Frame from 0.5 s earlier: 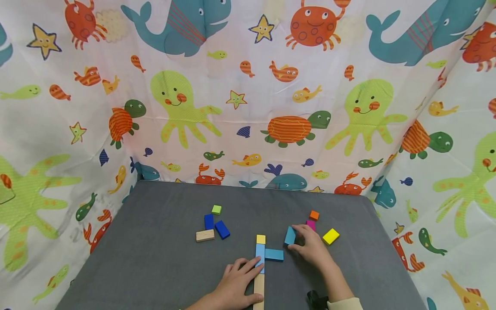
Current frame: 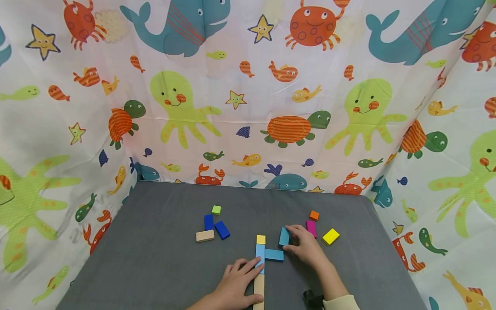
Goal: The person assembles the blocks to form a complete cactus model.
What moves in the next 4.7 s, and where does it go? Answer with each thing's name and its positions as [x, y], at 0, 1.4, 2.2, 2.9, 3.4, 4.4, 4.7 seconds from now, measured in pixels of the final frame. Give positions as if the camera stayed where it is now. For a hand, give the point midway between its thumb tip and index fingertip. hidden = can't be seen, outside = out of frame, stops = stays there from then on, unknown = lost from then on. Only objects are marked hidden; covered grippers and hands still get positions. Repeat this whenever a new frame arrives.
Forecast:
right hand: [285, 235] [280, 238] [280, 239] [293, 230] [308, 228] [328, 233] [331, 234]

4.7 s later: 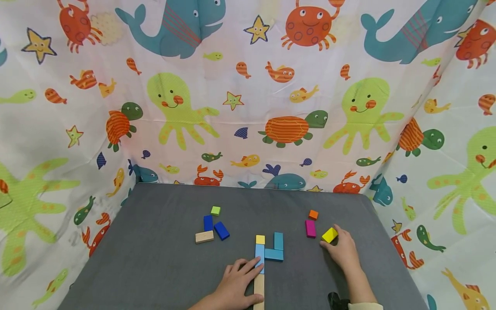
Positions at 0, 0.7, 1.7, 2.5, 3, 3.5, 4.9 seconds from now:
yellow rectangular block: [329, 235] [329, 234] [318, 227] [306, 226] [299, 225] [295, 225] [282, 221]
right hand: [329, 233] [331, 234] [319, 227] [308, 225] [301, 225] [297, 224] [282, 219]

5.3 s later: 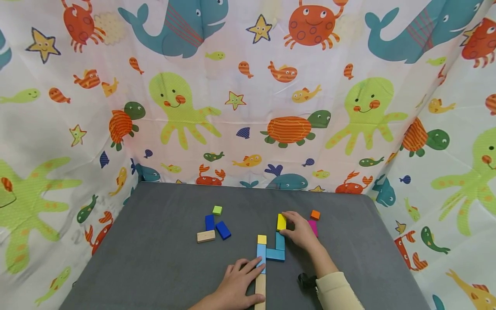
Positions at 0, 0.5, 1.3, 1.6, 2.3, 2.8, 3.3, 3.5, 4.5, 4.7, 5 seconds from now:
left hand: [268, 277] [268, 278] [268, 277] [268, 277] [268, 277] [261, 261] [237, 234] [232, 230] [227, 228] [229, 227] [231, 221]
right hand: [282, 221] [281, 222] [281, 223] [283, 220] [281, 237] unknown

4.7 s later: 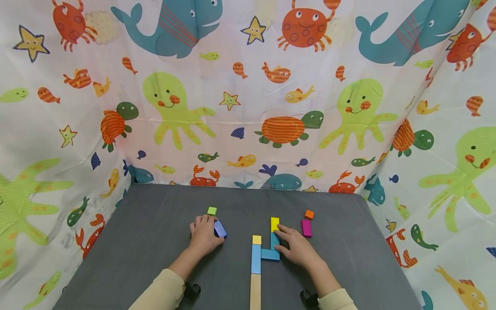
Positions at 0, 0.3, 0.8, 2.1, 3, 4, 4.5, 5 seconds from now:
dark blue rectangular block: [220, 229] [222, 223] [233, 218] [258, 223] [257, 227] stops
left hand: [224, 227] [225, 221] [236, 216] [261, 221] [261, 225] [260, 228] [263, 244] [265, 259]

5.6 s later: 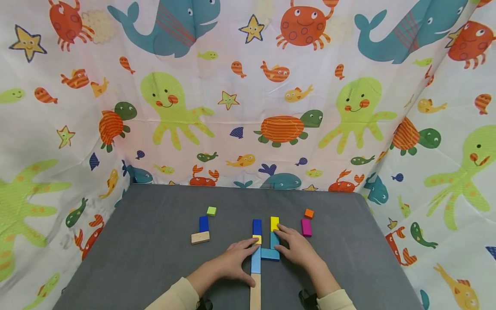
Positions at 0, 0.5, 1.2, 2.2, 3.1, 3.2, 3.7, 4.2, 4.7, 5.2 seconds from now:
magenta rectangular block: [306, 227] [306, 227] [306, 227] [306, 227] [305, 227] [304, 226] [298, 221] [291, 220] [284, 218] [279, 213]
right hand: [276, 237] [278, 234] [296, 227] [308, 227] [305, 225] [305, 224] [299, 220] [291, 219] [284, 216] [280, 212]

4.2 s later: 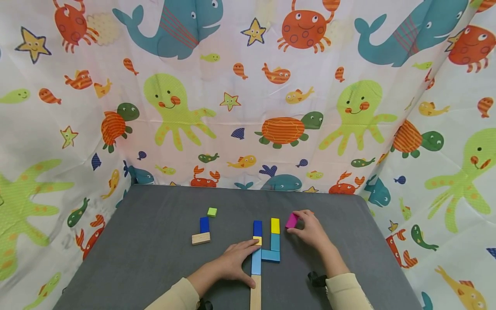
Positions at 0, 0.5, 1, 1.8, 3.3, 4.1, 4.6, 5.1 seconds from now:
magenta rectangular block: [291, 221] [285, 219] [280, 215] [268, 209] [258, 213] stops
right hand: [292, 220] [284, 218] [280, 213] [269, 207] [258, 212] [266, 207] [273, 206] [284, 205]

